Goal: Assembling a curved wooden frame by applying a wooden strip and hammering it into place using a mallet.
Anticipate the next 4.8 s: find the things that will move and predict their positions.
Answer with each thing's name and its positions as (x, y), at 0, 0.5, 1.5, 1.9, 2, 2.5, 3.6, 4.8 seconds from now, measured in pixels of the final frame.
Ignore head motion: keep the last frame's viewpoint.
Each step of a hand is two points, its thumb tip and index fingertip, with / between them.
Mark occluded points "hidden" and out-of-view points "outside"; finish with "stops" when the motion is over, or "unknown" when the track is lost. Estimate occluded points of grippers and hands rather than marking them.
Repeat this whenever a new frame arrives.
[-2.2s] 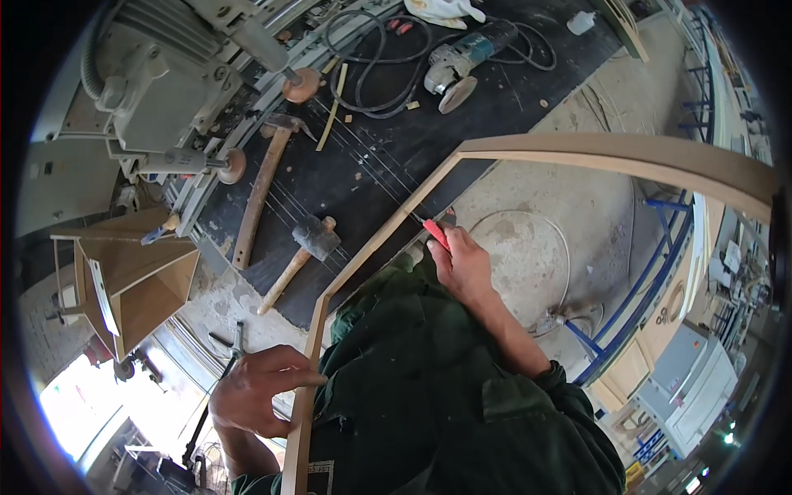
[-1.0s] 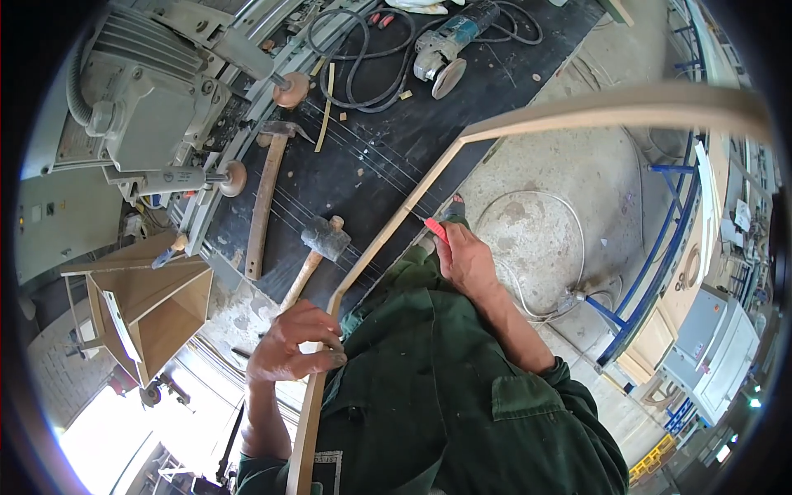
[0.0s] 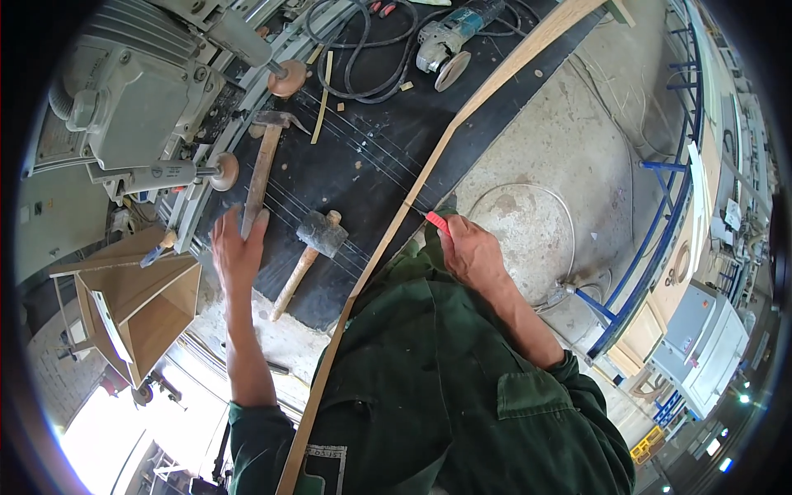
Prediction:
claw hammer with wooden handle: (261, 174) (262, 173) (356, 231) (371, 241) (377, 243) (375, 252) (377, 251) (290, 210)
left hand: (264, 217)/(242, 205) (264, 201)/(246, 197) (348, 259)/(337, 257) (358, 262)/(344, 261) (361, 264)/(346, 260) (361, 266)/(348, 262) (368, 264)/(349, 265) (275, 245)/(253, 235)

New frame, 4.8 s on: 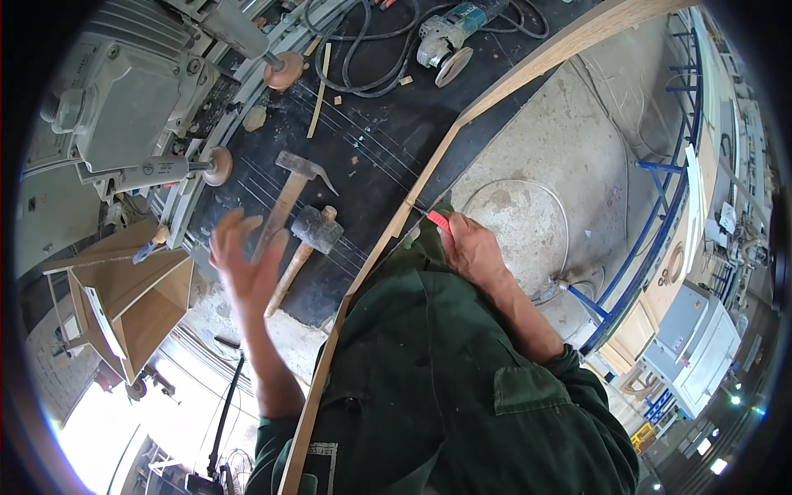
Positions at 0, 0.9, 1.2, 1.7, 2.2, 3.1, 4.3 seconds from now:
curved wooden frame: (407, 205) (419, 256) (377, 246) (399, 222) (394, 226) (376, 236) (428, 184)
red utility knife: (437, 220) (367, 139) stops
claw hammer with wooden handle: (282, 208) (281, 224) stops
left hand: (267, 245)/(245, 235) outside outside outside outside outside outside
right hand: (445, 232)/(449, 226) (382, 159)/(383, 137) (426, 202)/(416, 174) (430, 200)/(420, 192) (425, 202)/(417, 190) (441, 192)/(442, 178) (393, 191)/(404, 191)

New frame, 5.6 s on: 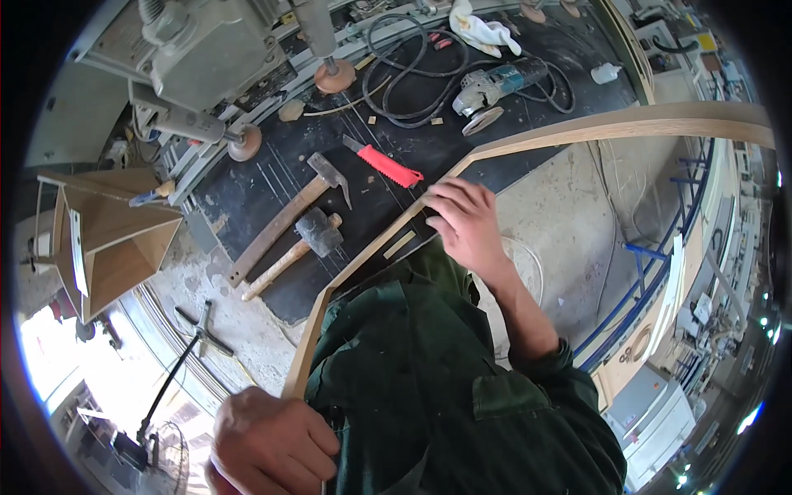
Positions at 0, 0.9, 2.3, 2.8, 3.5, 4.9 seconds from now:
curved wooden frame: (401, 222) (379, 290) hidden hidden (37, 328) (376, 268)
left hand: outside outside/(215, 428) (114, 351)/(185, 336) (95, 383)/(141, 307) (106, 356)/(154, 296) (181, 417)/(211, 356)
right hand: (439, 213)/(437, 198) (407, 197)/(402, 194) (380, 189)/(381, 183) (348, 206)/(342, 196) (354, 216)/(345, 197) (424, 196)/(427, 194)

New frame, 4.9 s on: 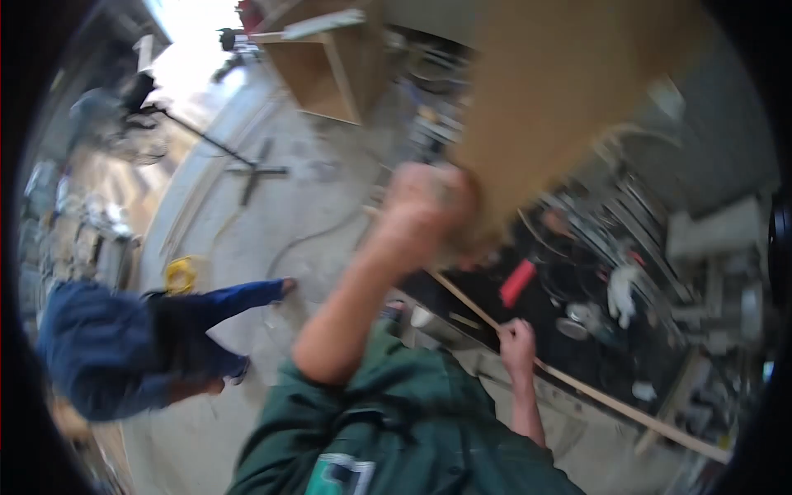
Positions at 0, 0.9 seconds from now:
curved wooden frame: (483, 314) (509, 321)
left hand: (419, 173)/(470, 207) (353, 97)/(495, 204)

